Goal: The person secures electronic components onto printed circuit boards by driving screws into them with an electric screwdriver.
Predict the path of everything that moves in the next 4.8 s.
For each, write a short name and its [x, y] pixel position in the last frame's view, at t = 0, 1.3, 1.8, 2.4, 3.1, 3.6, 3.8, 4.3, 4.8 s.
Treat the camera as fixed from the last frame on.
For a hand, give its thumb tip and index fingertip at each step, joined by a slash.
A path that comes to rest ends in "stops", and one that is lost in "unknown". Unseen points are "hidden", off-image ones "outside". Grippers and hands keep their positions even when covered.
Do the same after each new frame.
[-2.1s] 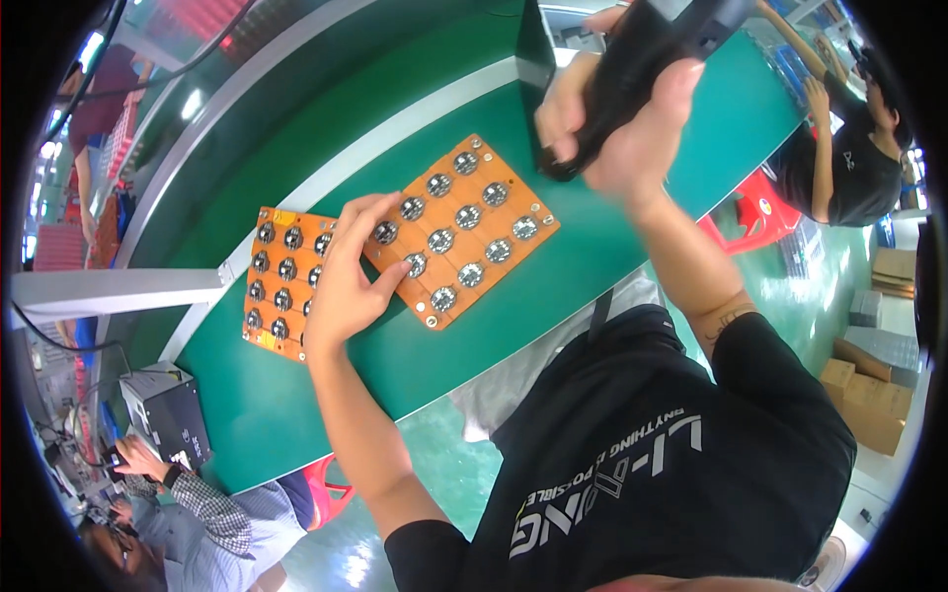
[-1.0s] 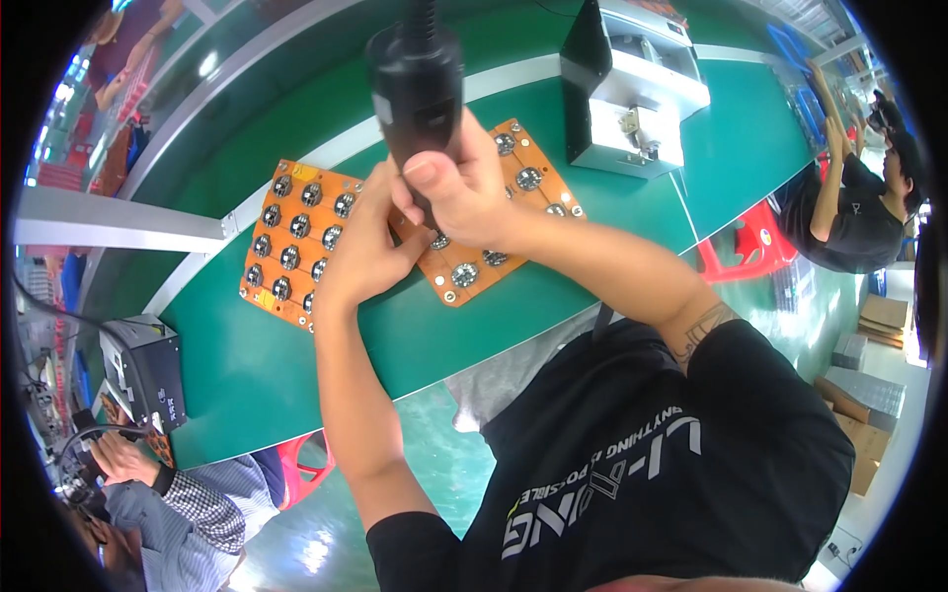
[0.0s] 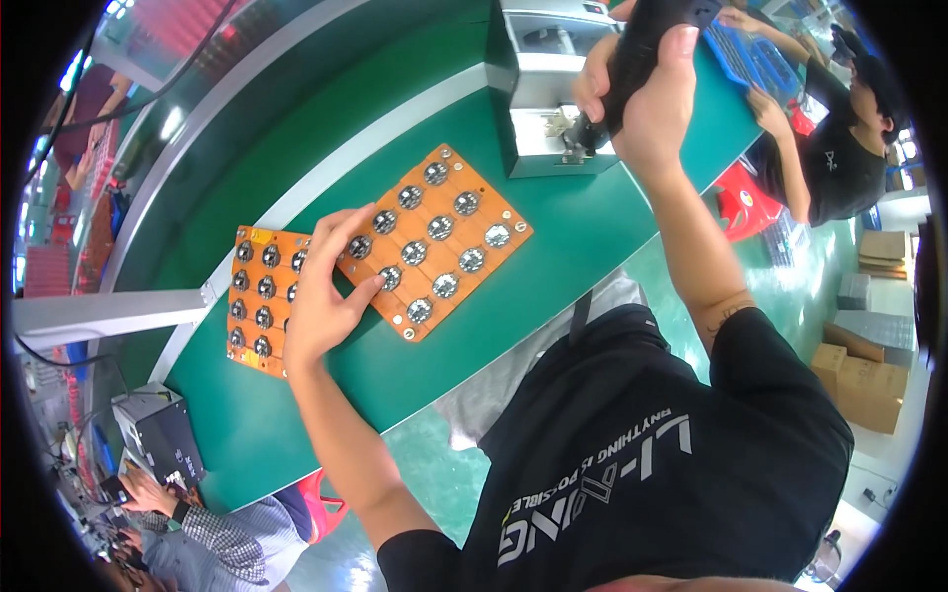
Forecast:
black electric screwdriver: [640, 52] [306, 208] [659, 52] [639, 55] [488, 59] [448, 60] [551, 44] [646, 45] [503, 53]
orange tray of round circuit boards: [431, 241] [431, 241] [436, 239] [449, 253] stops
left hand: [378, 282]/[376, 207] [361, 284]/[363, 253] [411, 228]/[400, 170] [428, 236]/[434, 187] [434, 233]/[449, 197] [434, 234]/[449, 196] [428, 238]/[443, 197] [414, 240]/[432, 202] [419, 237]/[438, 204]
right hand: [739, 81]/[669, 38] [307, 267]/[284, 204] [720, 69]/[633, 26] [686, 32]/[600, 46] [492, 79]/[445, 54] [431, 93]/[423, 64] [561, 63]/[507, 20] [719, 95]/[648, 55] [515, 62]/[455, 41]

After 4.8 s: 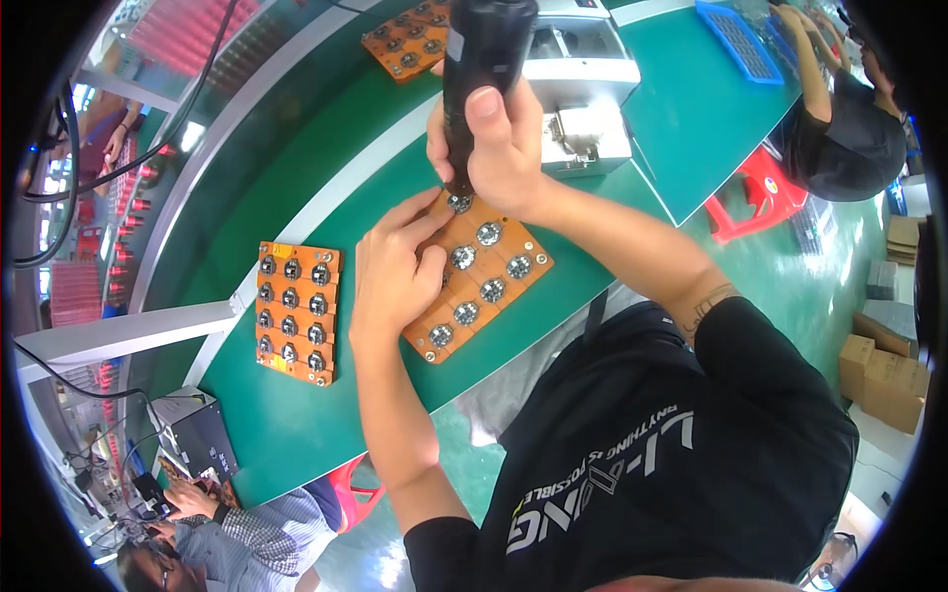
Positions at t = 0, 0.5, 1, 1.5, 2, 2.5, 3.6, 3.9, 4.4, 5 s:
black electric screwdriver: [480, 71] [445, 90] [497, 73] [728, 32] [661, 55] [560, 71] [436, 92] [423, 91] [508, 72] [617, 57]
left hand: [428, 247]/[445, 214] [431, 248]/[448, 212] [429, 246]/[442, 208] [427, 249]/[438, 212] [420, 252]/[439, 208] [427, 254]/[440, 213] [431, 248]/[446, 208] [431, 248]/[443, 210] [415, 258]/[425, 226] [418, 258]/[428, 226]
right hand: [487, 84]/[436, 60] [443, 115]/[410, 97] [517, 68]/[454, 54] [819, 66]/outside [768, 99]/[689, 27] [624, 63]/[535, 41] [429, 110]/[408, 99] [414, 125]/[403, 112] [528, 85]/[457, 41] [655, 14]/[600, 24]

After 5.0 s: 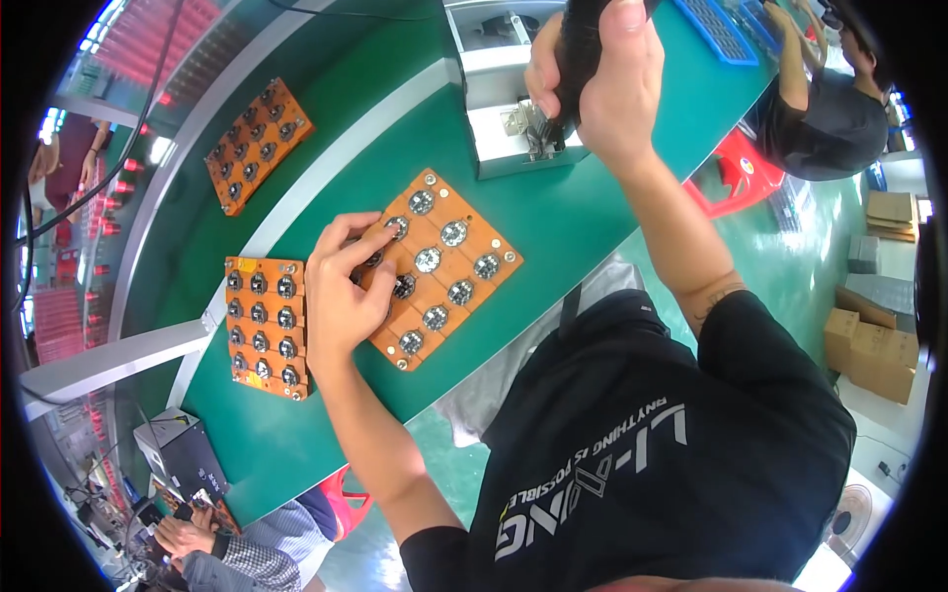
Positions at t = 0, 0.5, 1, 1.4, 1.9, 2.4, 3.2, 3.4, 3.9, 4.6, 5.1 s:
black electric screwdriver: [582, 41] [384, 98] [365, 115] [366, 116] [330, 123] [521, 61] [537, 45] [387, 90] [350, 119] [431, 70] [611, 47]
left hand: [384, 263]/[391, 229] [386, 260]/[394, 228] [386, 261]/[395, 229] [386, 262]/[393, 230] [384, 263]/[393, 229] [378, 263]/[389, 230] [372, 264]/[382, 234] [372, 265]/[383, 232] [375, 264]/[384, 234] [379, 278]/[365, 244] [369, 272]/[372, 250]
right hand: outside/[563, 8] [385, 131]/[338, 89] [359, 156]/[325, 113] [350, 162]/[337, 120] [314, 179]/[307, 127] [566, 48]/[463, 113] [561, 7]/[494, 38] [376, 91]/[338, 70] [337, 149]/[321, 130] [425, 49]/[387, 32] [740, 94]/[636, 18]

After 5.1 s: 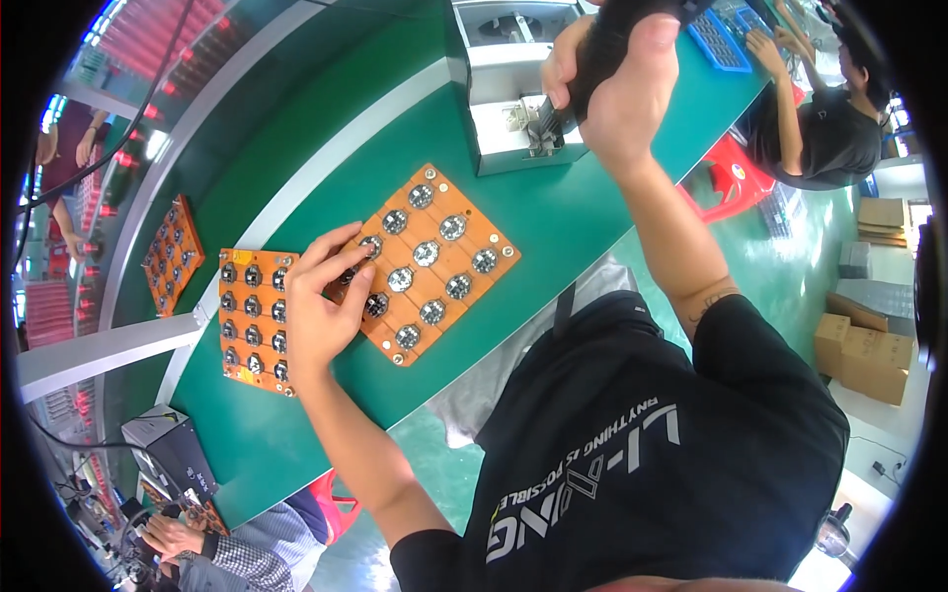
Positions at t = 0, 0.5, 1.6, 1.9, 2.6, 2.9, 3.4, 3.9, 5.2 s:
black electric screwdriver: [610, 44] [401, 108] [331, 124] [602, 44] [516, 66] [330, 137] [302, 151] [304, 131] [315, 148]
left hand: [365, 268]/[369, 246] [368, 257]/[369, 243] [373, 253]/[372, 243] [368, 258]/[365, 248] [348, 277]/[353, 251] [349, 284]/[357, 255] [346, 280]/[351, 254] [347, 284]/[354, 257] [344, 289]/[348, 251]
right hand: [731, 88]/[634, 18] [396, 110]/[361, 80] [314, 141]/[301, 119] [743, 48]/outside [587, 0]/[479, 7] [326, 143]/[299, 128] [288, 190]/[283, 171] [297, 185]/[292, 121] [306, 145]/[304, 164]

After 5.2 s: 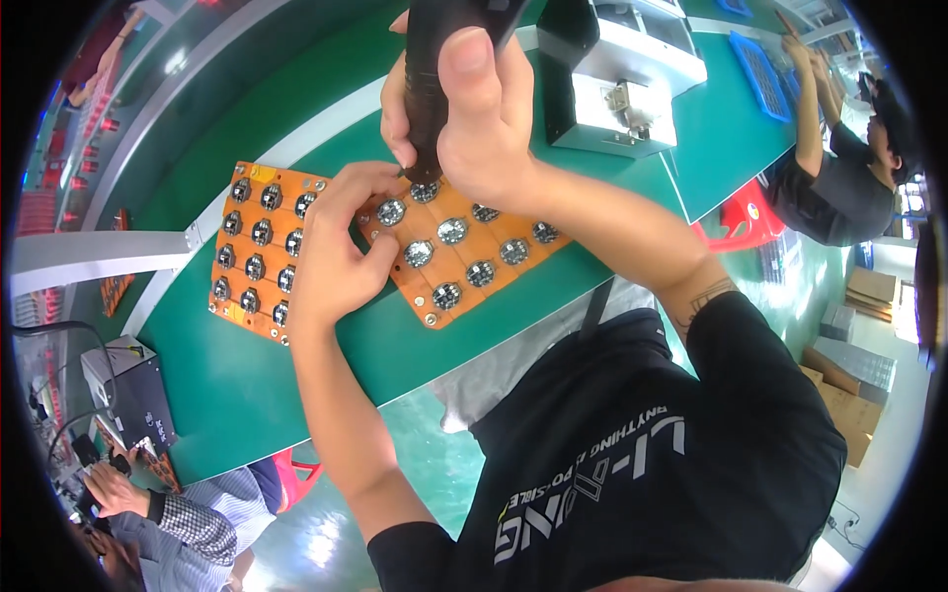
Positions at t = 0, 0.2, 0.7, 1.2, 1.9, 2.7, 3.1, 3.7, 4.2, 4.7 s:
black electric screwdriver: [440, 52] [441, 55] [379, 73] [326, 83] [766, 61] [443, 64] [363, 99] [311, 87] [619, 40] [667, 69]
orange tray of round circuit boards: [472, 221] [472, 221] [472, 221] [472, 221] [472, 221] [472, 221] [472, 221] [472, 221] [461, 225] [424, 187]
left hand: [378, 232]/[393, 191] [370, 233]/[381, 196] [387, 225]/[384, 211] [387, 227]/[382, 213] [375, 229]/[375, 212] [346, 230]/[373, 199] [342, 228]/[365, 195] [343, 232]/[345, 213] [486, 285]/[405, 133] [459, 253]/[424, 99]
right hand: [452, 38]/[403, 71] [450, 31]/[413, 54] [350, 85]/[345, 65] [302, 133]/[304, 93] [834, 111]/[788, 29] [490, 17]/[390, 30] [348, 102]/[324, 92] [299, 145]/[291, 113] [660, 30]/outside [709, 87]/[608, 28]

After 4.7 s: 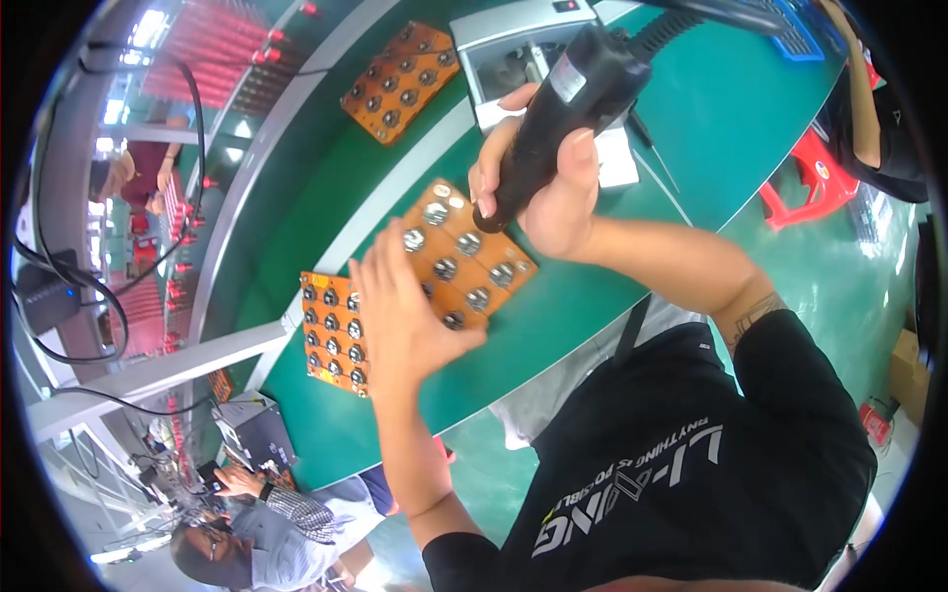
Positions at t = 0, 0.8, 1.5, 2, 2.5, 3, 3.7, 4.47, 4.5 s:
black electric screwdriver: [560, 126] [554, 143] [532, 166] [541, 115] [613, 73] [569, 127] [471, 221] [684, 108] [690, 96]
orange tray of round circuit boards: [443, 263] [313, 191] [277, 232] stops
orange tray of round circuit boards: [401, 81] [401, 81] [365, 119] [406, 255] [449, 264] [451, 255] stops
left hand: [471, 321]/[394, 221] [344, 120]/[301, 137] [380, 167]/[321, 76] [424, 310]/[350, 200] [471, 316]/[399, 218] [480, 315]/[468, 284] [501, 324]/[495, 284] stops
right hand: [595, 138]/[498, 99] [556, 175]/[499, 119] [529, 212]/[476, 152] [553, 133]/[491, 83] [642, 69]/[567, 61] [637, 114]/[506, 85] [469, 297]/[438, 192] [763, 184]/[584, 23] [801, 164]/[621, 5]

